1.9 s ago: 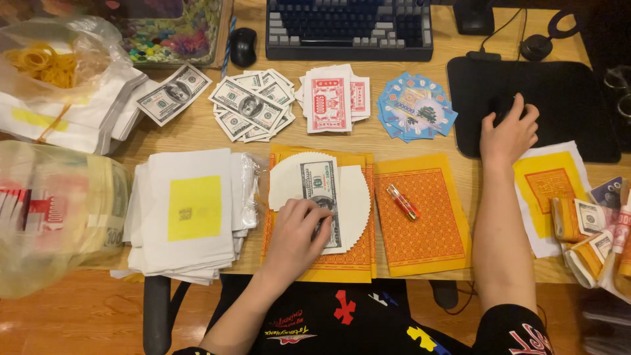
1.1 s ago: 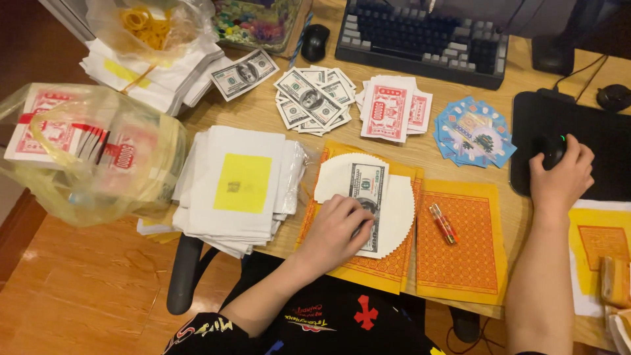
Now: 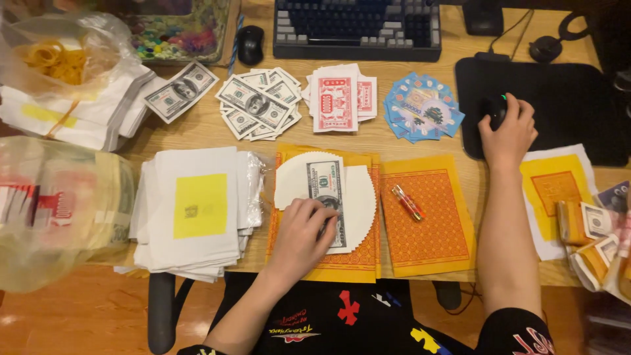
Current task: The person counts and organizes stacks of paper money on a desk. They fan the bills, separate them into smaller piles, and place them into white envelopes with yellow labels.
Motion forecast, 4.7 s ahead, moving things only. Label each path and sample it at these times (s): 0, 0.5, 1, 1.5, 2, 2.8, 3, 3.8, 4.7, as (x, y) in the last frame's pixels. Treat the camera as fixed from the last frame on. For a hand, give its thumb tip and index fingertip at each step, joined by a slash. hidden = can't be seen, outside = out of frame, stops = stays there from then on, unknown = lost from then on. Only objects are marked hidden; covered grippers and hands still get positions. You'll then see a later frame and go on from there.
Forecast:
left hand: (336, 219)/(335, 215) (336, 219)/(335, 215) (335, 220)/(334, 216) outside outside unknown
right hand: (488, 118)/(507, 95) (488, 118)/(510, 91) (495, 118)/(517, 96) (493, 119)/(518, 98) (495, 117)/(520, 95) (495, 120)/(519, 97) (495, 119)/(518, 97) (495, 120)/(521, 98) (497, 117)/(517, 95)

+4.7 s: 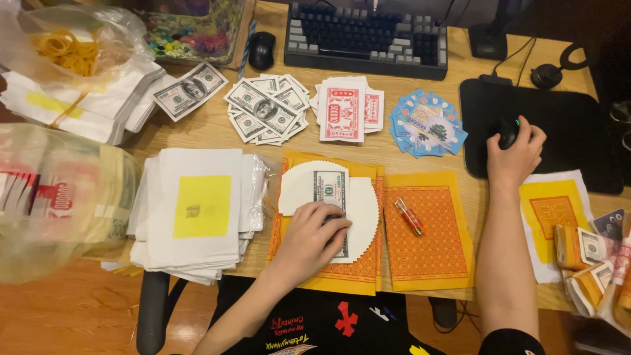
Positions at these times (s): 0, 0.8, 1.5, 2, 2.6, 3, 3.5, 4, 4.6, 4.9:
left hand: (345, 230)/(347, 224) (344, 232)/(345, 227) (342, 230)/(345, 226) (343, 231)/(346, 226) (344, 231)/(346, 226) (344, 230)/(347, 224) (343, 231)/(346, 227) (343, 233)/(346, 227) (355, 246)/(348, 228) (350, 250)/(345, 226)

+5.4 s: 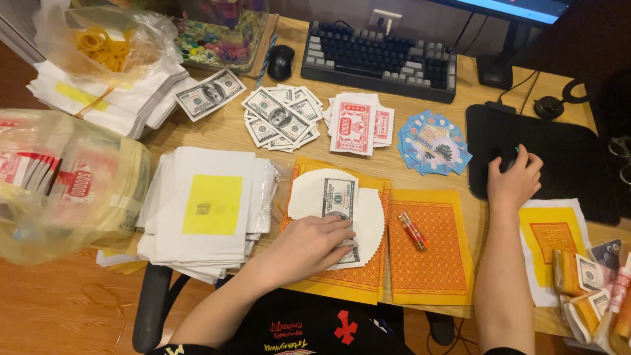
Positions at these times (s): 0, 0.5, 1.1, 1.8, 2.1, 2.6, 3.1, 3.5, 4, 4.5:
left hand: (351, 250)/(351, 237) (351, 253)/(350, 242) (357, 247)/(351, 236) (355, 242)/(350, 234) (357, 247)/(351, 234) (358, 250)/(351, 234) (357, 248)/(351, 234) (357, 248)/(351, 234) (357, 247)/(351, 235) (360, 267)/(352, 246)
right hand: (500, 160)/(521, 146) (500, 160)/(521, 147) (500, 160)/(521, 146) (492, 160)/(514, 141) (492, 160)/(514, 142) (493, 160)/(512, 143) (493, 160)/(505, 144) (494, 159)/(506, 143) (494, 159)/(508, 142) (506, 156)/(536, 135)

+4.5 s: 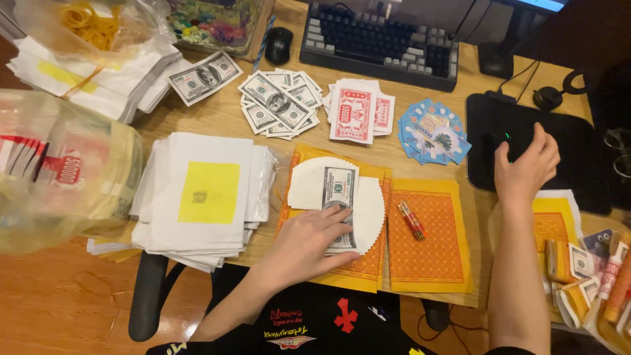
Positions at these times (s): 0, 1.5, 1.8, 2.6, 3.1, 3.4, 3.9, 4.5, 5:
left hand: (358, 256)/(349, 234) (342, 227)/(348, 192) (343, 230)/(350, 202) (343, 231)/(349, 197) (340, 224)/(350, 205) (340, 218)/(351, 213) stops
right hand: (504, 146)/(535, 125) (354, 211)/(348, 211) (351, 180)/(352, 158) (357, 178)/(352, 168) (350, 184)/(348, 171) (350, 181)/(351, 165) (434, 140)/(436, 131) (487, 155)/(504, 136) (488, 152)/(504, 135)

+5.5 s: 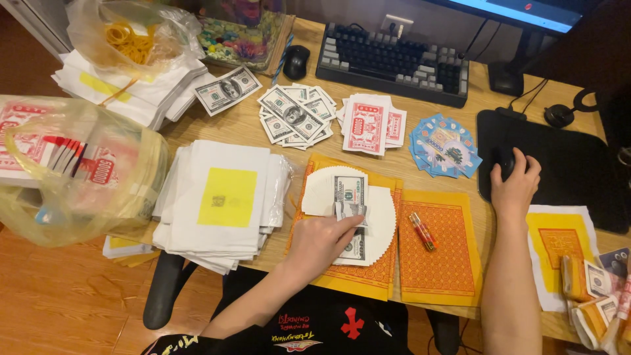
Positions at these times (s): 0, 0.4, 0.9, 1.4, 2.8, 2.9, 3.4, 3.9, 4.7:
small bunch of hundred-dollar bills: (350, 214) (349, 215) (348, 213) (349, 215) (349, 216) (349, 215) (350, 219) (358, 199) (345, 177)
left hand: (353, 227)/(361, 220) (351, 229)/(360, 219) (351, 225)/(362, 193) (352, 230)/(362, 221) (350, 230)/(360, 223) (350, 230)/(360, 223) (333, 189)/(328, 166) (364, 218)/(372, 189) (342, 179)/(354, 160)
right hand: (498, 166)/(515, 149) (494, 153)/(504, 144) (376, 181)/(361, 170) (387, 183)/(362, 174) (360, 182)/(357, 174) (360, 182)/(358, 176) (360, 195)/(366, 157) (376, 193)/(388, 167) (405, 177)/(404, 138)

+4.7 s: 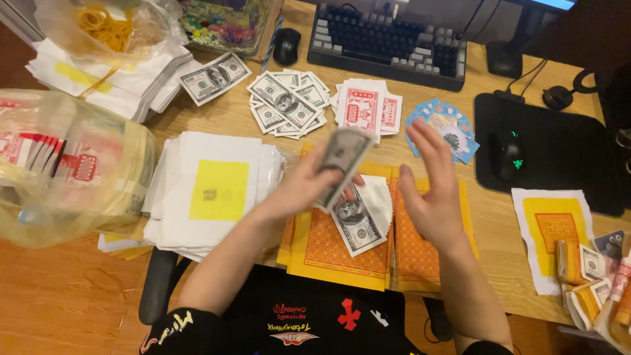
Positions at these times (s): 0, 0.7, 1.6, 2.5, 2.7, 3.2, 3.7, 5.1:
fanned stack of hundred-dollar bills: (353, 208) (353, 208) (346, 206) (358, 202) (360, 205) (353, 199) (351, 195) (348, 204)
small bunch of hundred-dollar bills: (342, 168) (272, 99) stops
left hand: (339, 169)/(351, 149) (328, 148)/(326, 146) (342, 222)/(343, 217) (352, 202)/(337, 208) (352, 209)/(339, 213) (343, 201)/(330, 209) (345, 198)/(330, 209) (353, 212)/(350, 201)
right hand: (405, 166)/(404, 125) (386, 186)/(379, 167) (344, 190)/(351, 178) (383, 185)/(417, 141) (382, 187)/(406, 147) (391, 190)/(409, 168) (384, 197)/(394, 179) (362, 208)/(363, 204)

